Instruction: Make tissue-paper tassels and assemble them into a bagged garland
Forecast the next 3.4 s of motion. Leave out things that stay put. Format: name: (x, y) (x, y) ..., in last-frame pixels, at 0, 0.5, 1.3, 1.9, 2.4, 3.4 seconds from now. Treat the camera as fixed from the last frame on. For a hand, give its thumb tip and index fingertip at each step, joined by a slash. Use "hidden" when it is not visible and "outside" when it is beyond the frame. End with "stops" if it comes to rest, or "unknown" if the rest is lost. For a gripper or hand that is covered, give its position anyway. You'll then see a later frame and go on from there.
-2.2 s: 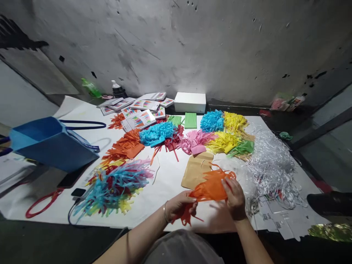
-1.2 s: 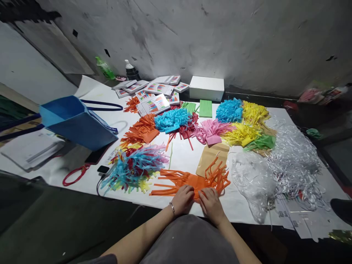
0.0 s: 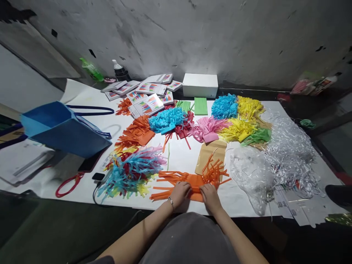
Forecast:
orange tissue-paper tassel: (195, 189) (197, 183) (195, 184) stops
left hand: (191, 188)/(191, 190) (191, 176)/(188, 179) (190, 185)/(192, 186) (189, 180)/(187, 181) (190, 185)/(190, 186) (190, 183)/(190, 185)
right hand: (201, 188)/(199, 189) (204, 178)/(202, 176) (200, 186)/(198, 186) (200, 181)/(199, 181) (196, 184)/(195, 186) (195, 185)/(195, 185)

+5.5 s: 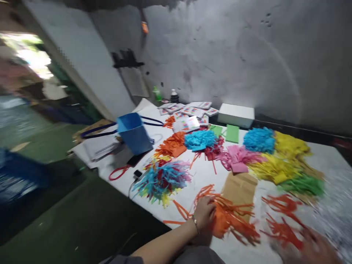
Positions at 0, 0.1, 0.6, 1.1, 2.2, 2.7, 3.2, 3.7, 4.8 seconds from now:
orange tissue-paper tassel: (286, 224) (260, 218) (268, 247) (267, 248) outside (267, 251) outside outside (269, 254)
orange tissue-paper tassel: (225, 216) (219, 202) stops
left hand: (219, 210)/(220, 209) (229, 208)/(233, 207) (291, 250)/(280, 252) (299, 254)/(288, 253) (305, 249)/(294, 246) (291, 241)/(282, 236) outside (313, 254)/(312, 258) (283, 247)/(277, 248)
right hand: (291, 227)/(288, 218) (286, 238)/(276, 227) (294, 254)/(285, 243) (297, 260)/(288, 247) outside (295, 254)/(284, 256) (320, 263)/(308, 263) (311, 256)/(304, 261) (278, 252)/(274, 258)

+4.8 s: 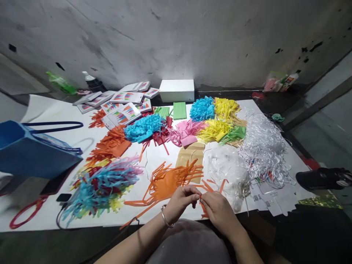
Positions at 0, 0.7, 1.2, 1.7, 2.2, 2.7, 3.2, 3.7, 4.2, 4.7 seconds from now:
orange tissue-paper tassel: (205, 202) (194, 210) (183, 207) (127, 202) (91, 168) stops
orange tissue-paper tassel: (169, 182) (169, 182) (169, 182) (162, 179) (174, 190) (167, 190) (173, 189) (172, 193) stops
left hand: (201, 196)/(201, 198) (185, 203)/(186, 203) (173, 200)/(174, 205) (86, 183)/(87, 184) (165, 197)/(170, 192) (156, 195)/(156, 186) (163, 195)/(167, 192) (163, 196)/(164, 197) (161, 188)/(161, 191) (165, 194)/(165, 196)
right hand: (202, 200)/(201, 206) (187, 203)/(184, 207) (176, 204)/(176, 208) (163, 176)/(159, 175) (173, 197)/(166, 193) (171, 191)/(171, 193) (172, 186)/(172, 183) (172, 195)/(171, 194) (172, 191)/(172, 190) (169, 194)/(169, 196)

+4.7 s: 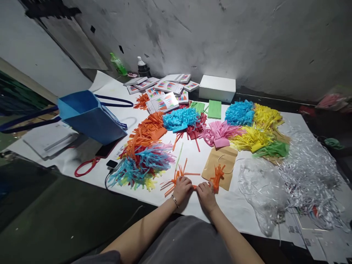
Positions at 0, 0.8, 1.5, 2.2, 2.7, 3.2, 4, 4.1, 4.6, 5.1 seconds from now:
orange tissue-paper tassel: (195, 187) (200, 188) (200, 188) (201, 192) (241, 219) (323, 236) (330, 227) (333, 229) (328, 234) (322, 245)
left hand: (194, 188)/(193, 190) (193, 188)/(194, 189) (193, 184)/(194, 186) (197, 187)/(198, 190) (220, 198)/(217, 198) (256, 205)/(245, 207) (266, 202)/(257, 201) (266, 204)/(259, 202) (260, 191)/(258, 192) (259, 188)/(260, 190)
right hand: (198, 190)/(197, 191) (204, 186)/(204, 186) (207, 187)/(206, 189) (201, 190)/(200, 190) (221, 197)/(216, 193) (255, 207)/(248, 199) (262, 206)/(253, 203) (262, 206)/(254, 205) (267, 215)/(260, 219) (269, 224)/(260, 227)

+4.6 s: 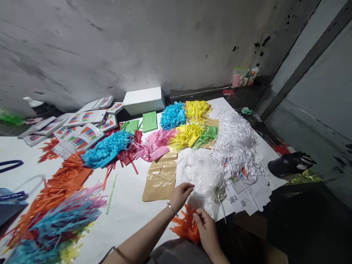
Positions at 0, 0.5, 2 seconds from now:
orange tissue-paper tassel: (188, 224) (191, 230) outside
left hand: (194, 189)/(195, 189) (197, 184)/(198, 185) outside
right hand: (195, 213)/(193, 220) (200, 221)/(198, 226) outside

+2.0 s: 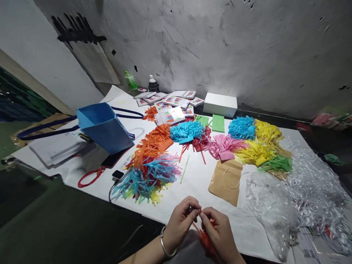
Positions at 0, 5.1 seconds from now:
left hand: (200, 210)/(200, 212) outside

